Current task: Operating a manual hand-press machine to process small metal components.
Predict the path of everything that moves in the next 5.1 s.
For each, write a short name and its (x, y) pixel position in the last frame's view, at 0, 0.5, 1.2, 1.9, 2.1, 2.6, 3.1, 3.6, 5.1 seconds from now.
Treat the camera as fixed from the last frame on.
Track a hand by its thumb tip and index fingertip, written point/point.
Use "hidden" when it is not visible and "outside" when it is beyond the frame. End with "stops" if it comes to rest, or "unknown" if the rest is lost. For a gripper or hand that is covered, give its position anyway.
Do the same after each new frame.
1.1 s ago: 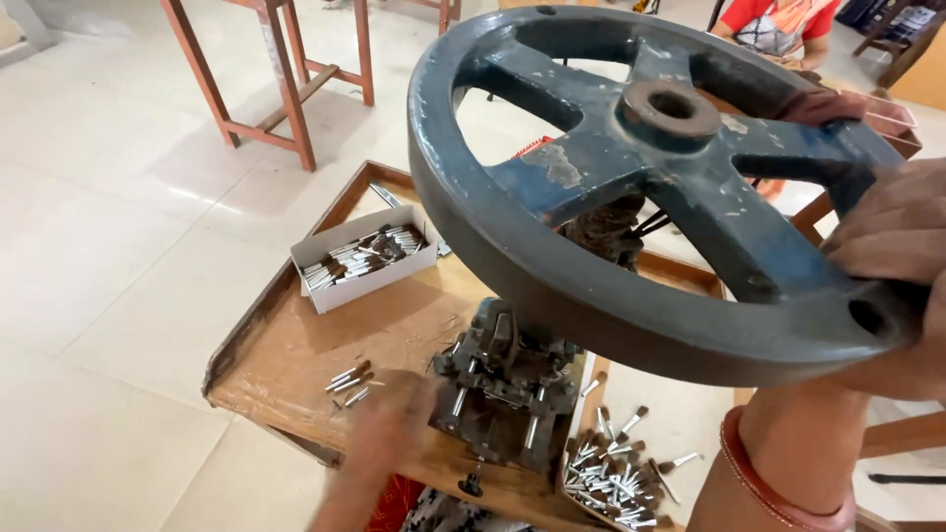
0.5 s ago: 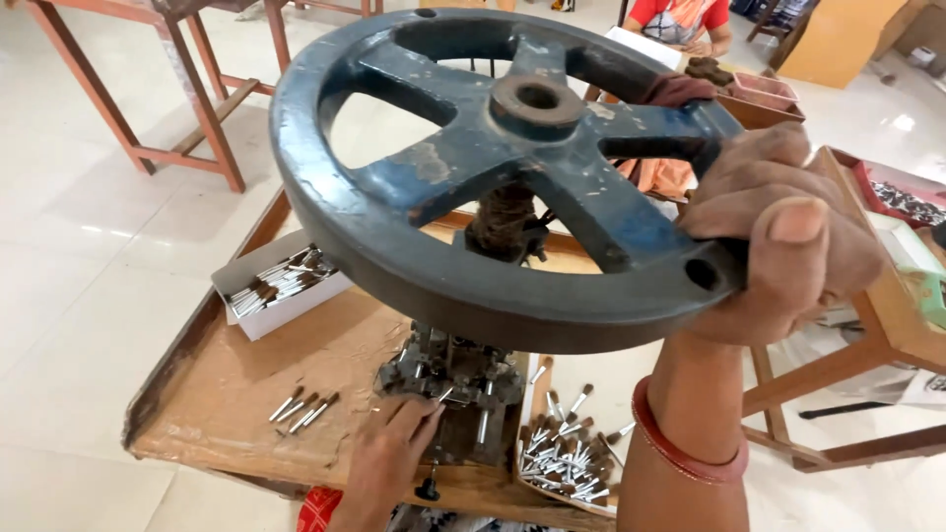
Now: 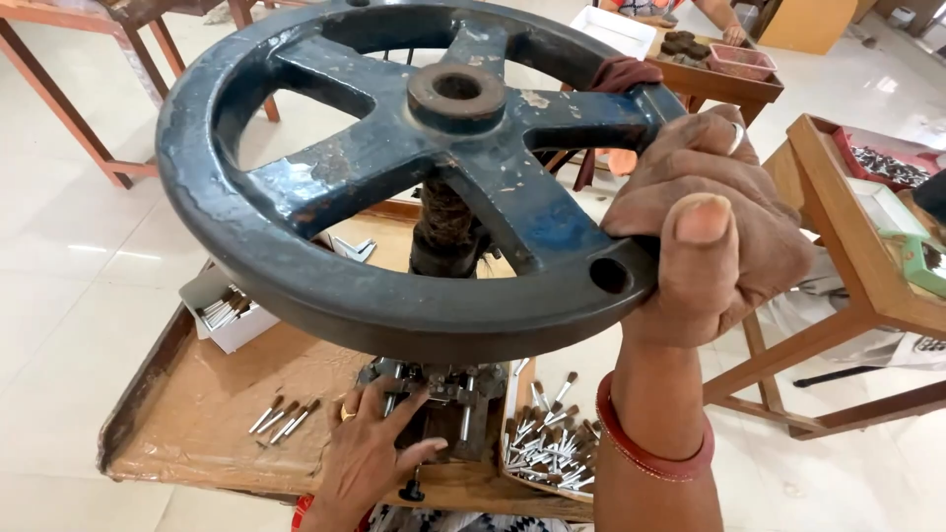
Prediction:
blue press flywheel: (452, 126) (426, 127) (490, 109) (453, 121) (446, 125) (436, 141) (463, 113) (467, 118) (445, 119)
small metal-ferrule brush head: (266, 414) (266, 414) (266, 414) (415, 388) (432, 387) hidden hidden hidden hidden
left hand: (442, 446)/(425, 386) (439, 423)/(430, 380) (349, 413)/(343, 410) (421, 398)/(410, 396) (442, 419)/(417, 388) (436, 425)/(432, 399) (494, 430)/(515, 409) (260, 442)/(253, 438) (445, 410)/(441, 390)
right hand: (703, 203)/(621, 213) (298, 241)/(398, 282) (610, 215)/(645, 205) (701, 198)/(626, 212) (683, 201)/(611, 215) (288, 246)/(375, 319) (703, 186)/(670, 191) (550, 241)/(634, 210) (661, 248)/(592, 251)

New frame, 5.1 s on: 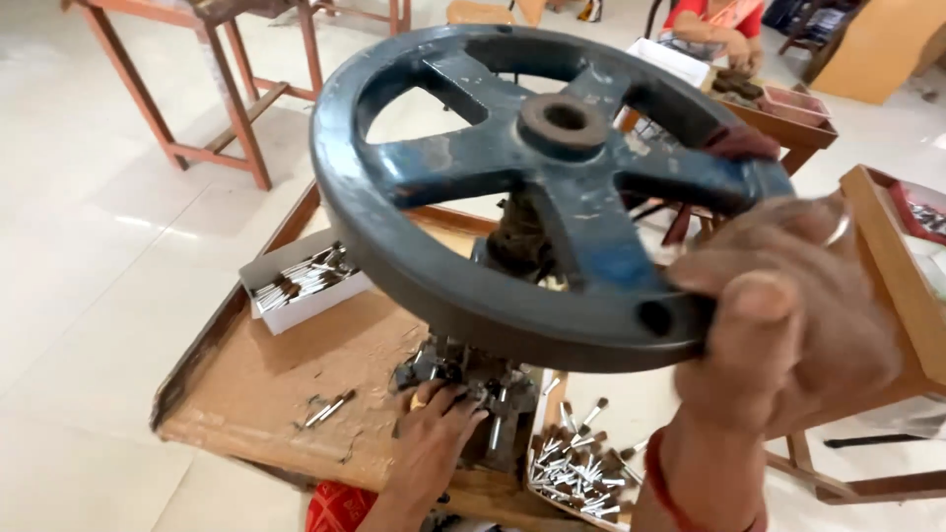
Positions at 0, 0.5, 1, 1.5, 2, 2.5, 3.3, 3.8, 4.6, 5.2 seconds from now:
blue press flywheel: (559, 145) (535, 137) (586, 145) (557, 147) (561, 156) (563, 143) (534, 145) (560, 137) (570, 148) (538, 141)
small metal-ferrule brush head: (322, 411) (322, 411) (322, 398) (454, 393) hidden hidden hidden hidden hidden hidden
small metal-ferrule brush head: (337, 405) (337, 405) (337, 405) (337, 405) (337, 405) (337, 405) (337, 405) (336, 394) (482, 402) hidden
left hand: (478, 419)/(474, 399) (489, 443)/(487, 428) (321, 418)/(316, 412) (446, 410)/(441, 397) (476, 438)/(454, 387) (469, 447)/(461, 400) (536, 461)/(548, 444) (328, 408)/(322, 400) (471, 454)/(456, 402) (476, 419)/(463, 404)
right hand: (774, 282)/(679, 278) (764, 243)/(711, 233) (688, 269)/(726, 263) (796, 252)/(712, 255) (804, 247)/(700, 253) (790, 256)/(699, 263) (725, 246)/(694, 240) (823, 246)/(731, 244) (813, 252)/(714, 251) (725, 260)/(649, 268)

